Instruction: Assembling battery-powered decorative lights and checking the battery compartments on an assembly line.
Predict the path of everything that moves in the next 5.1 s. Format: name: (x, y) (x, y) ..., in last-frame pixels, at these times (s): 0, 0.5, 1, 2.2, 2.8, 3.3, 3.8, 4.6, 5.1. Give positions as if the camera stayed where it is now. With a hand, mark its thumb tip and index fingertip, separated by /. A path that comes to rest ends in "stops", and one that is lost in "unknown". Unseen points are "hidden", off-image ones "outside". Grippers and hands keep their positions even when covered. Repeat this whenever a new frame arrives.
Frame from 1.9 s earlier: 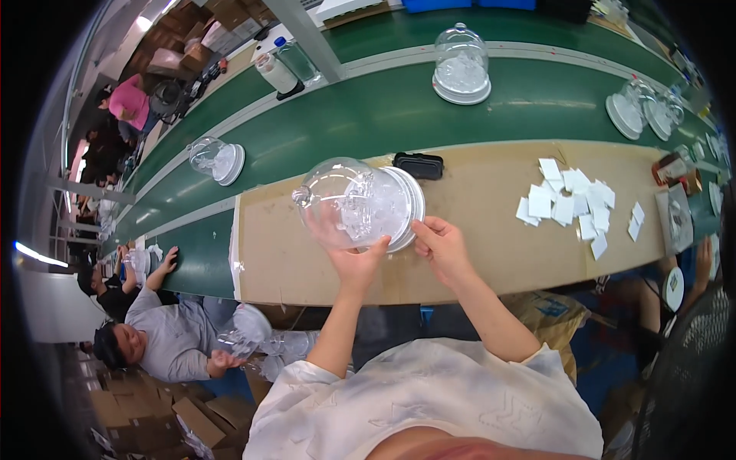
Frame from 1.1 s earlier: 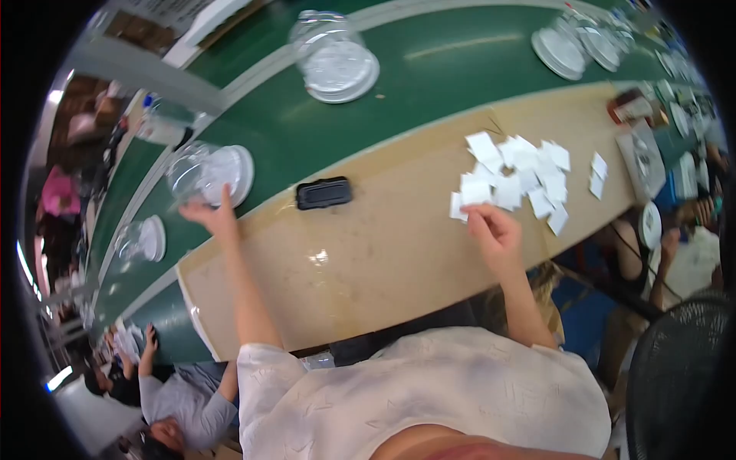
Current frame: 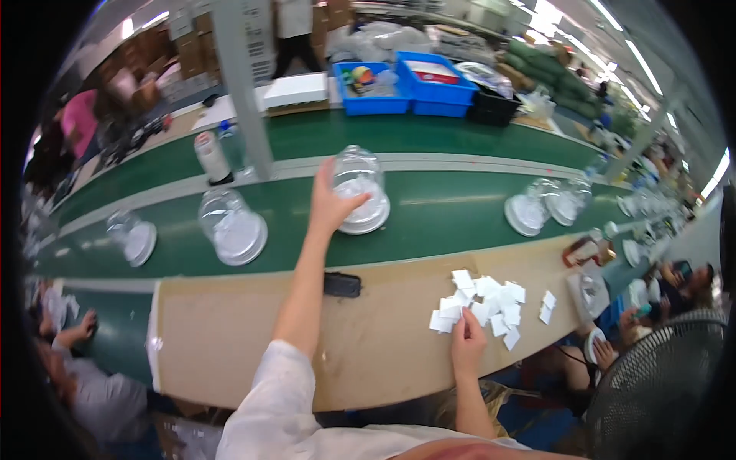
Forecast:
clear dome light with white base: (359, 190) (324, 182) (304, 181) (272, 182) (276, 178) (290, 184) (294, 186) (304, 188) (322, 190)
white square battery cover: (457, 310) (472, 236) (384, 163) (385, 171) (352, 173) (341, 179) (368, 182) (381, 181) (356, 185)
left hand: (360, 197)/(324, 159) (267, 178)/(292, 161) (238, 173)/(272, 154) (235, 178)/(298, 148) (244, 180)/(277, 152) (235, 182)/(291, 151) (230, 174)/(284, 149) (246, 172)/(297, 150) (273, 167)/(307, 158)
right hand: (458, 320)/(461, 314) (490, 248)/(480, 244) (420, 181)/(402, 165) (395, 181)/(405, 152) (368, 182)/(370, 166) (356, 186)/(356, 178) (381, 187)/(386, 169) (399, 178)/(399, 158) (378, 182)/(379, 168)

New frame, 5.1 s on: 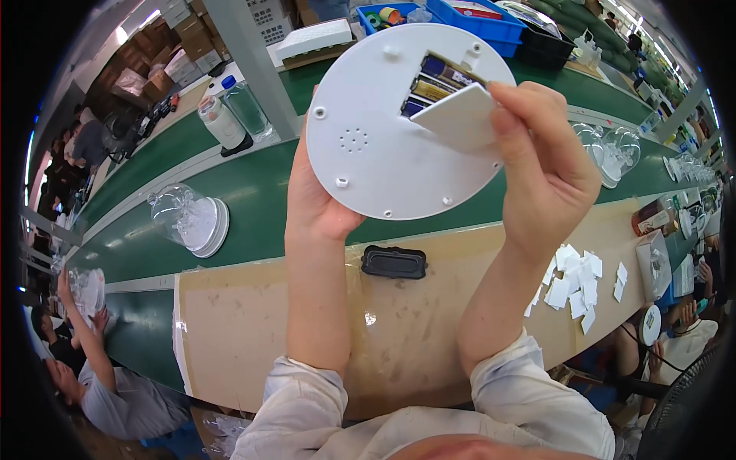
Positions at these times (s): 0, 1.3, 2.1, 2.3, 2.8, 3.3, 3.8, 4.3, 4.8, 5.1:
clear dome light with white base: (408, 121) (425, 118) (376, 137) (373, 136) (327, 152) stops
white square battery cover: (460, 117) (500, 156) hidden hidden hidden hidden hidden hidden hidden hidden
left hand: (305, 100)/(361, 83) (301, 101)/(362, 96) (391, 163)/(324, 119) (385, 164)/(333, 121) (439, 244)/(450, 218) (525, 290)/(531, 272) (519, 290)/(527, 271) (511, 305)/(518, 284) (505, 266)/(498, 238) (499, 251)/(494, 227)
right hand: (498, 116)/(503, 90) (515, 150)/(509, 70) (465, 142)/(460, 85) (437, 192)/(424, 139) (504, 192)/(474, 135) (507, 218)/(494, 163) (464, 282)/(448, 233) outside (459, 371)/(447, 368) (495, 354)/(493, 351)

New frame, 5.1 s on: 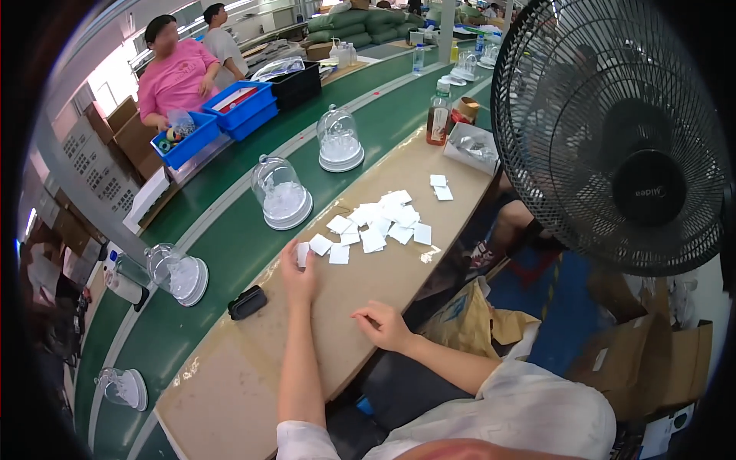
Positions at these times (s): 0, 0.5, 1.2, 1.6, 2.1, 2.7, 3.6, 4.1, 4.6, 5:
white square battery cover: (302, 253) (294, 255) (302, 262) (303, 255) (306, 252) (293, 248) (288, 255) (296, 256) (298, 254) (273, 257)
left hand: (309, 254)/(297, 243) (296, 257)/(290, 246) (306, 263)/(302, 251) (313, 254)/(300, 243) (311, 250)/(302, 241) (300, 245)/(282, 239) (297, 250)/(274, 244) (301, 256)/(282, 248) (301, 251)/(290, 244) (282, 254)/(260, 247)
right hand: (358, 317)/(354, 316) (355, 330)/(354, 331) (354, 338)/(351, 337) (357, 324)/(353, 321) (359, 323)/(356, 324) (350, 317)/(349, 315) (348, 314)/(344, 312) (348, 299)/(341, 297) (311, 272)/(308, 252) (287, 261)/(285, 251)

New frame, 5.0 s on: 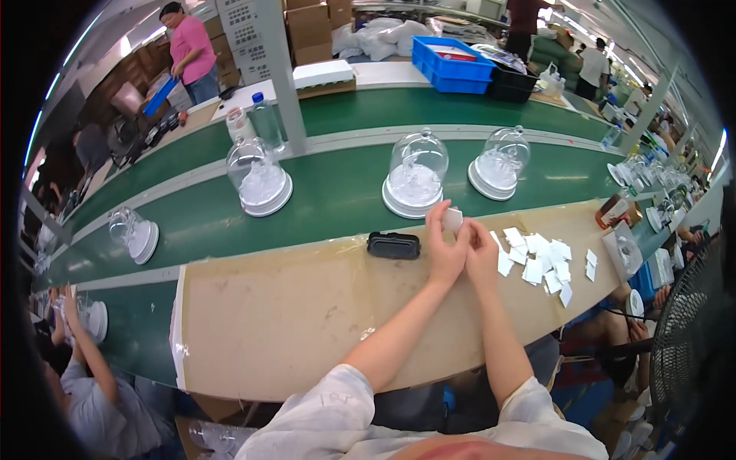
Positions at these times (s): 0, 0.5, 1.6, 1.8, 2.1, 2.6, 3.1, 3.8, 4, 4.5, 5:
clear dome light with white base: (415, 174) (415, 174) (342, 104) (324, 110) (345, 111) (405, 135) (382, 127) (393, 129) (396, 130) (401, 129) (397, 133)
white square battery cover: (452, 220) (461, 209) (476, 170) (495, 147) (488, 206) (468, 165) (477, 157) (466, 157) (467, 156) (481, 163) (472, 172)
left hand: (465, 224)/(450, 203) (456, 214)/(427, 188) (289, 128)/(331, 97) (286, 140)/(326, 103) (260, 154)/(297, 111) (299, 133)/(352, 102) (306, 153)/(351, 129) (319, 147)/(368, 123) (320, 149)/(371, 125) (323, 158)/(375, 131) (308, 155)/(347, 127)
right hand: (460, 232)/(464, 222) (461, 215)/(460, 217) (483, 173)/(482, 166) (497, 152)/(507, 136) (476, 207)/(494, 186) (483, 189)/(489, 149) (484, 184)/(500, 148) (472, 192)/(486, 146) (479, 183)/(488, 145) (487, 189)/(516, 147) (503, 181)/(484, 126)

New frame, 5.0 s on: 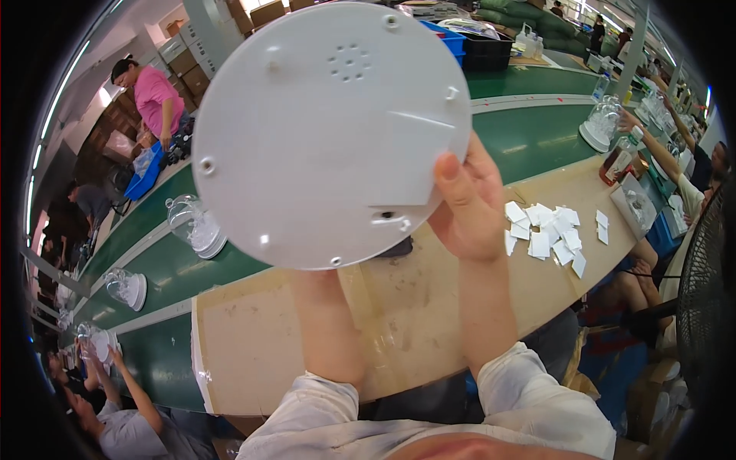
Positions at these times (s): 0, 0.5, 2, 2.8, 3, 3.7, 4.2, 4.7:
clear dome light with white base: (332, 136) (308, 134) (317, 130) (290, 169) (289, 172) (315, 172) (325, 150) (328, 145)
white square battery cover: (412, 160) (395, 146) (383, 133) (378, 160) (381, 160) (401, 178) (393, 171) (386, 176)
left hand: (258, 179)/(294, 141) (262, 179)/(288, 148) (280, 173)/(293, 127) (185, 222)/(226, 137) (194, 231)/(232, 142) (229, 212)/(262, 138) (322, 165)/(287, 142) (324, 165)/(300, 132)
right hand: (446, 163)/(420, 103) (436, 144)/(416, 83) (424, 133)/(418, 87) (393, 150)/(391, 131) (392, 153)/(391, 134) (407, 185)/(390, 123) (400, 187)/(394, 119) (414, 185)/(401, 99)

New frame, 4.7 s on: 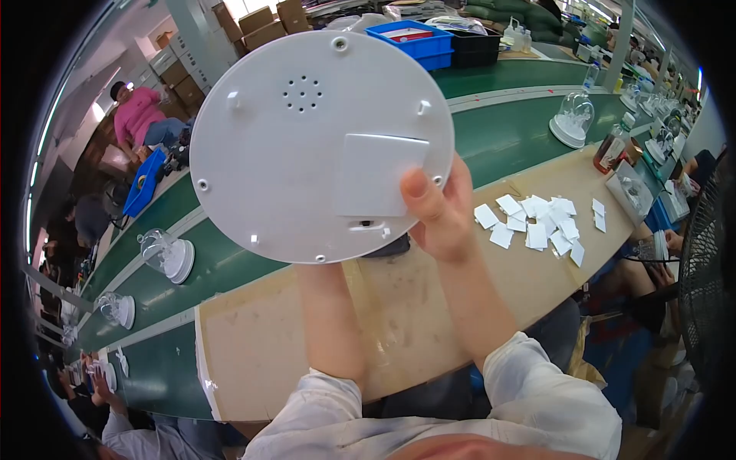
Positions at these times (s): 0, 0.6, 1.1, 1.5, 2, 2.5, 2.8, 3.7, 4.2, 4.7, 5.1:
clear dome light with white base: (322, 147) (306, 146) (371, 113) (399, 128) (423, 142) (386, 156) (379, 156) (379, 156) (379, 156) (379, 156) hidden
clear dome light with white base: (309, 194) (309, 194) (309, 194) (309, 194) (309, 194) (309, 194) (309, 194) (278, 199) (291, 156) (271, 143) (315, 138)
white square battery cover: (382, 175) (365, 164) hidden hidden hidden hidden hidden hidden hidden hidden hidden
white square battery cover: (485, 216) (485, 216) (485, 216) (485, 216) (485, 216) (485, 216) (485, 216) (456, 167) (445, 151) (363, 195) (376, 172)
left hand: (319, 167)/(294, 135) (293, 163)/(282, 129) (247, 148)/(297, 112) (364, 150)/(292, 120) (442, 154)/(369, 114) (409, 163)/(350, 130) (388, 179)/(355, 146) (295, 192)/(237, 191) (210, 182)/(259, 146) (209, 186)/(249, 129) (236, 169)/(282, 125)
right hand: (410, 181)/(392, 98) (384, 175)/(378, 114) (432, 126)/(427, 98) (509, 109)/(495, 83) (594, 122)/(566, 86) (581, 124)/(548, 90) (558, 120)/(530, 102) (480, 198)/(482, 195) (462, 127)/(458, 129) (390, 151)/(376, 98) (404, 162)/(417, 100)

